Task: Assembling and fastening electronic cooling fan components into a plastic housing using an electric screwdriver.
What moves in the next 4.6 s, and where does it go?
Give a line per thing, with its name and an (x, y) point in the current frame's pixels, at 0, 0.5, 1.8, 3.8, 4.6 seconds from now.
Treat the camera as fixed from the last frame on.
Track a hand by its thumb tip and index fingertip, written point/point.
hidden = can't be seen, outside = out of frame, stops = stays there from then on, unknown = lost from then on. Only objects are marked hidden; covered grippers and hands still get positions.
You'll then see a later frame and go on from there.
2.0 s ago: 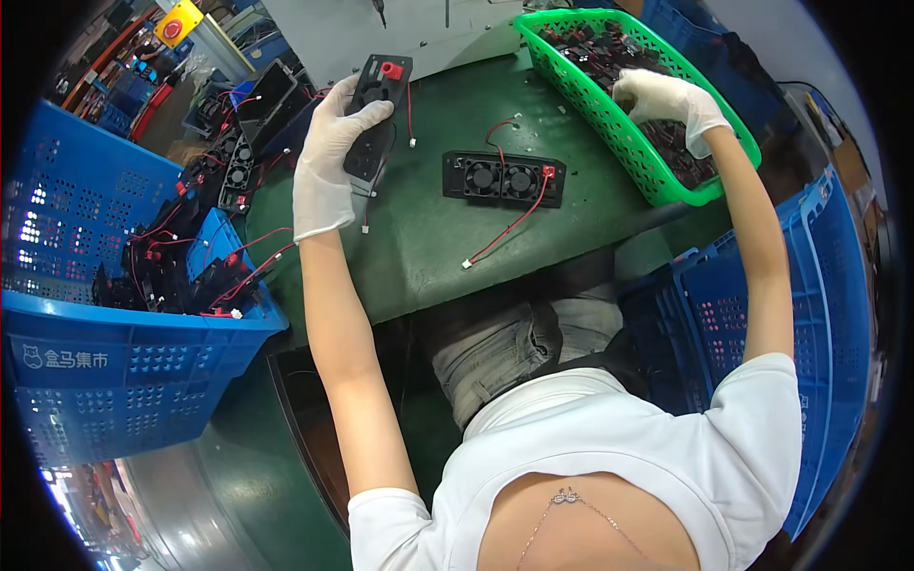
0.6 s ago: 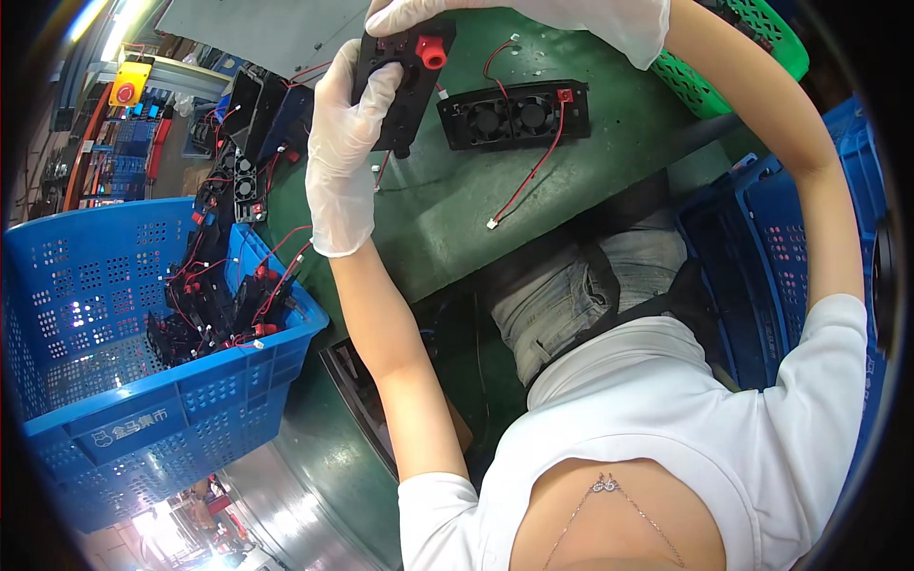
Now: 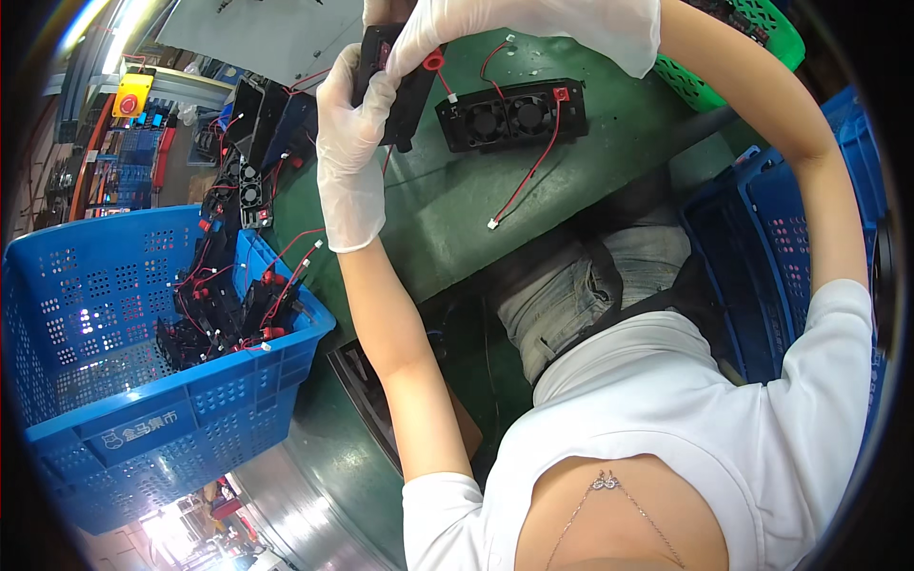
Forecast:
black dual-fan panel with red terminal: (400, 86) (344, 94) (388, 102) hidden hidden
black dual-fan panel with red terminal: (511, 116) (511, 116) (511, 116) (520, 114) (361, 78)
electric screwdriver: hidden outside (336, 14) (264, 25) (264, 25)
small black and red fuse holder: (384, 53) (306, 57) (365, 61) hidden hidden
left hand: (394, 66)/(386, 51) (326, 66)/(330, 43) (373, 72)/(386, 69) (509, 142)/(521, 70) (334, 46)/(386, 25)
right hand: (397, 75)/(384, 40) outside outside unknown

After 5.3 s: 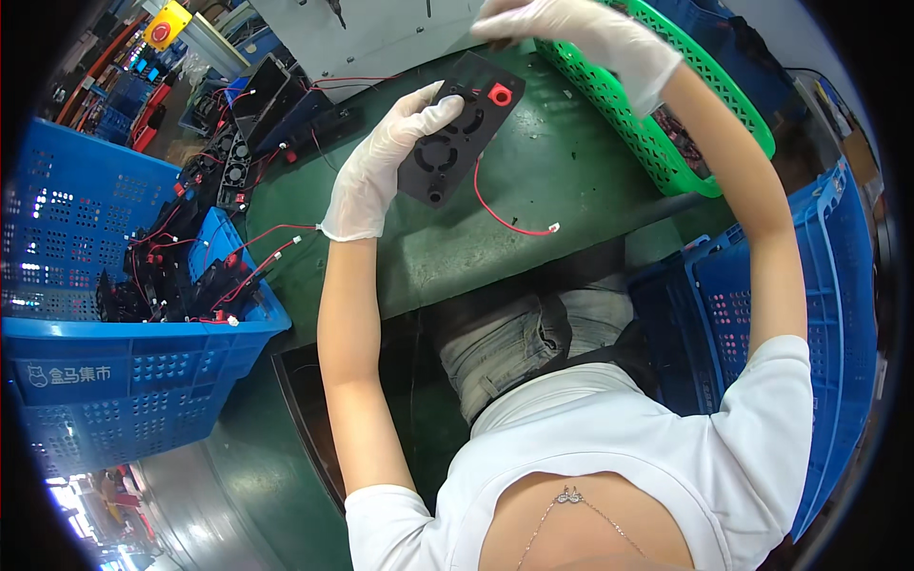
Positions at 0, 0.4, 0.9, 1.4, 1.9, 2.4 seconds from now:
small black and red fuse holder: (496, 39) (461, 72) (469, 49) (458, 78) (472, 82) (465, 85)
right hand: (472, 30)/(479, 34) (456, 52)/(443, 76) (478, 59)/(455, 54) (483, 54)/(448, 62) (462, 56)/(453, 64) (456, 65)/(455, 74)

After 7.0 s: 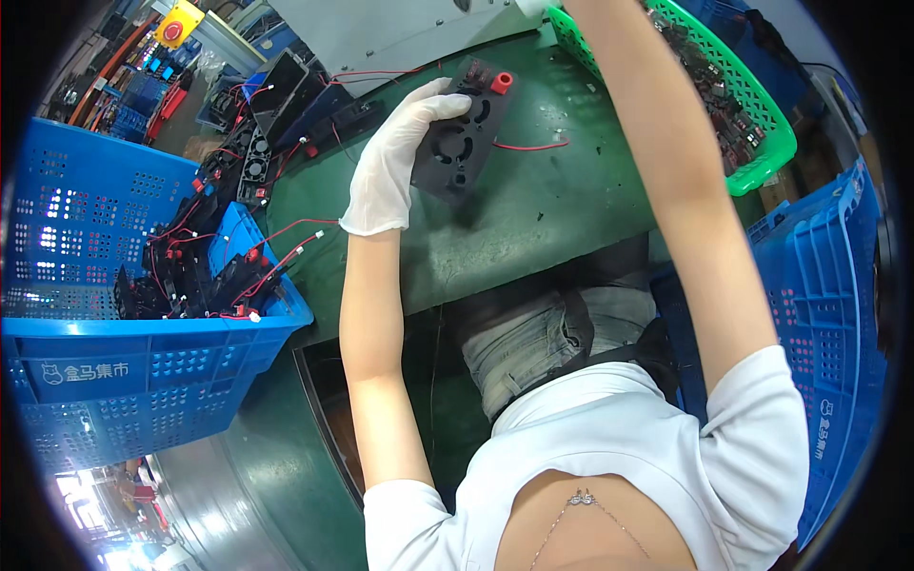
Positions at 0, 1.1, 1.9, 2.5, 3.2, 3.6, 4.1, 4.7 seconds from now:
black dual-fan panel with red terminal: (340, 128) (345, 119) (290, 93) (406, 57) (379, 53) (400, 44) (383, 41) (403, 37)
small black and red fuse holder: hidden hidden hidden (604, 32) outside (450, 23) (434, 22) (450, 4)
left hand: (453, 101)/(449, 89) (341, 129)/(334, 101) (287, 95)/(270, 92) (384, 55)/(387, 47) (373, 68)/(375, 49) (394, 61)/(392, 40) (381, 54)/(368, 30) (403, 54)/(384, 35)

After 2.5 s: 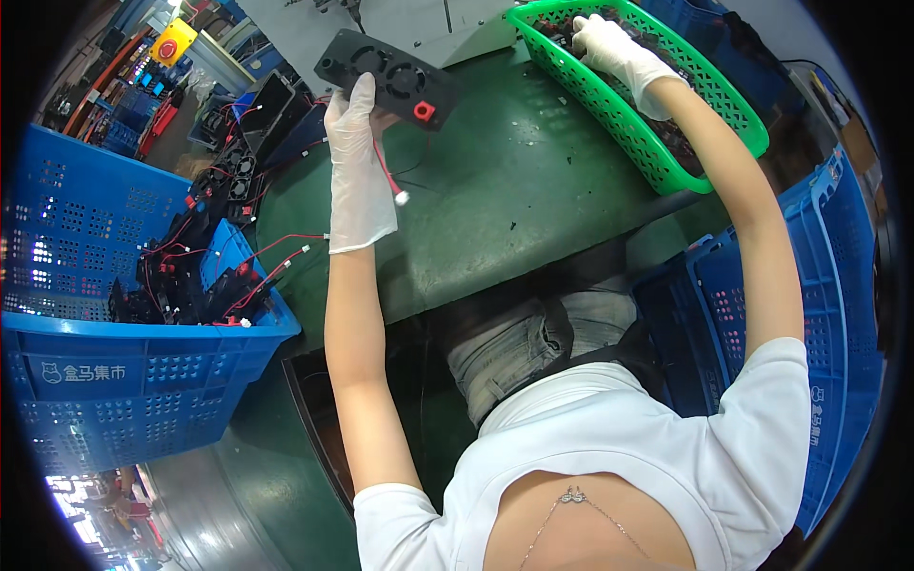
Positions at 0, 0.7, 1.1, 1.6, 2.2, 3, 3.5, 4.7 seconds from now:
black dual-fan panel with red terminal: (387, 79) (362, 76) (380, 68) (364, 65) (381, 61) (447, 131) (435, 116) (416, 141)
electric screwdriver: (351, 9) (351, 9) (351, 9) (351, 9) (351, 9) (351, 9) (351, 9) (366, 61)
small black and red fuse holder: (578, 46) (455, 19) (427, 45) (412, 45) (425, 28) (444, 83) (452, 80) (401, 97)
left hand: (367, 77)/(370, 69) (357, 89)/(358, 72) (376, 83)/(374, 63) (363, 76)/(352, 54) (383, 76)/(366, 58) (439, 95)/(434, 84) (452, 98)/(432, 77) (407, 113)/(412, 112)
right hand: (584, 61)/(576, 45) (458, 24)/(451, 17) (442, 67)/(422, 53) (427, 31)/(402, 42) (443, 10)/(418, 31) (428, 65)/(410, 66) (440, 57)/(419, 51) outside

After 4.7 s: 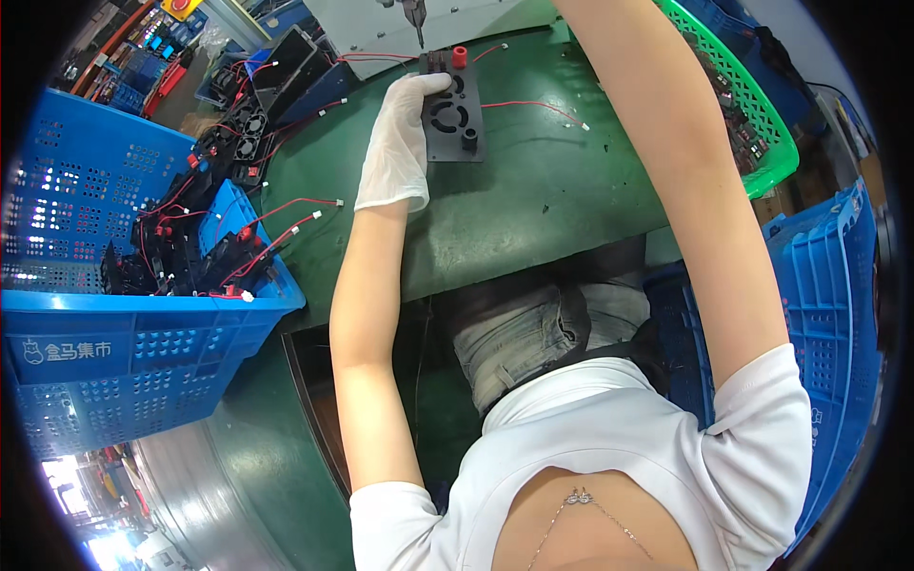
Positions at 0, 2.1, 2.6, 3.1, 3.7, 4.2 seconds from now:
black dual-fan panel with red terminal: (250, 140) (250, 140) (250, 140) (250, 140) (242, 145) (278, 57)
electric screwdriver: (414, 13) hidden hidden outside stops
small black and red fuse holder: (436, 61) (458, 54) hidden hidden hidden hidden
left hand: (441, 78)/(445, 78) (461, 74)/(473, 65) (367, 43)/(372, 19) (284, 136)/(252, 130) (252, 147)/(242, 158) (265, 88)/(270, 65)

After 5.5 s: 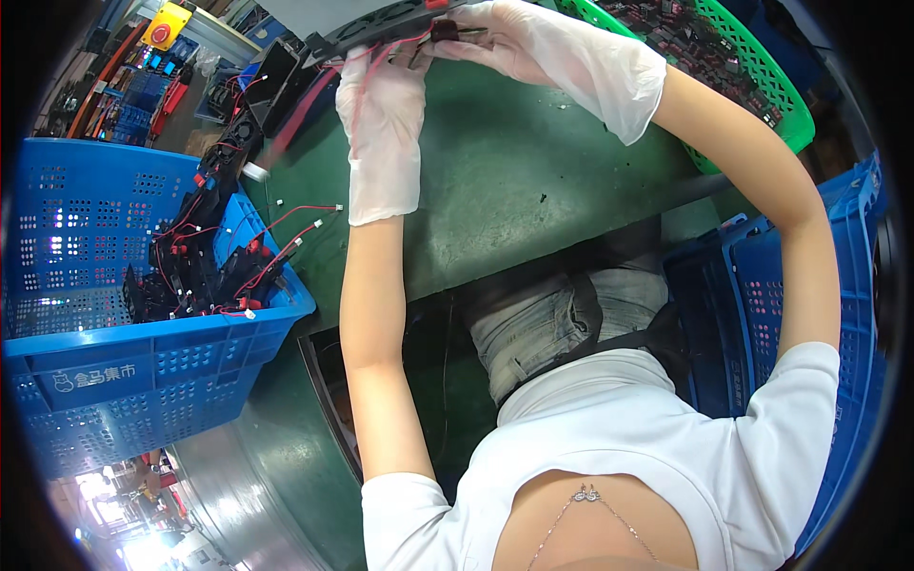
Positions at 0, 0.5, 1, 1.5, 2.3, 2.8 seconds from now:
black dual-fan panel with red terminal: (388, 23) (401, 28) (407, 31) (415, 30) (458, 58) (458, 50)
small black and red fuse holder: (446, 30) (449, 19) (452, 9) (453, 12) (455, 43) (456, 47)
left hand: (342, 49)/(367, 19) (378, 37)/(380, 29) (379, 39)/(382, 28) (381, 38)/(384, 25) (464, 65)/(442, 38) (466, 63)/(429, 15)
right hand: (450, 17)/(419, 31) outside/(439, 4) outside/(440, 4) outside/(445, 7) (445, 79)/(404, 27) (451, 76)/(394, 23)

